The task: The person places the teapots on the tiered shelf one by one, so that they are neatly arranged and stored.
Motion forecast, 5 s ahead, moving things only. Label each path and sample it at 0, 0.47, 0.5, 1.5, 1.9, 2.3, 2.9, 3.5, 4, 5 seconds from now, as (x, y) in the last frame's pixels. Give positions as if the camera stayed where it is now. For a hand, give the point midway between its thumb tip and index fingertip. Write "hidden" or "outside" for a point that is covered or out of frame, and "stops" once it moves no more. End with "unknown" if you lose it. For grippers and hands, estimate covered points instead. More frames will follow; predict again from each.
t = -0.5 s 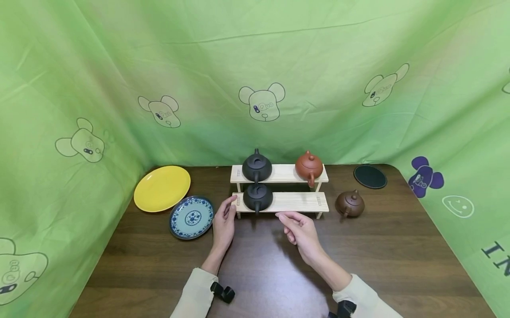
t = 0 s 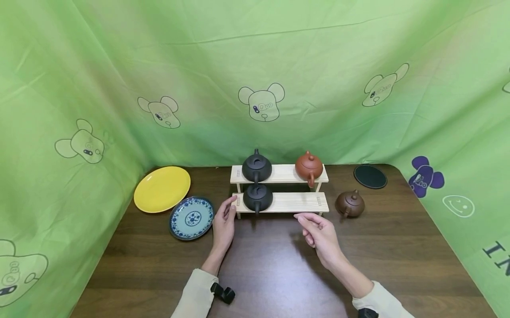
brown clay teapot: (350, 204) (350, 204) (350, 204) (350, 204) (350, 204) (350, 204) (350, 204) (349, 207) (353, 206) (324, 211)
right hand: (301, 220) (317, 223) (319, 223) (357, 222) (356, 220) (353, 217) (353, 213) (355, 215) (356, 217) (330, 229)

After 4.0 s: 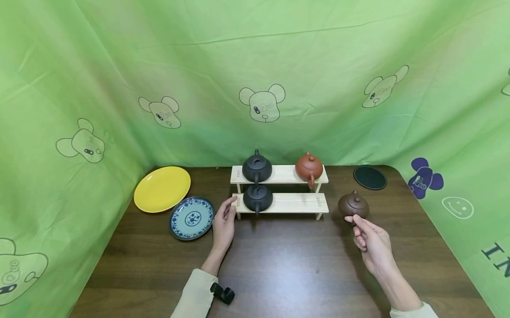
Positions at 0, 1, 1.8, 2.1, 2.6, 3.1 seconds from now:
brown clay teapot: (353, 207) (325, 212) (308, 204) (306, 201) (303, 196) (303, 196)
right hand: (356, 218) (330, 229) (312, 220) (309, 216) (306, 211) (307, 211)

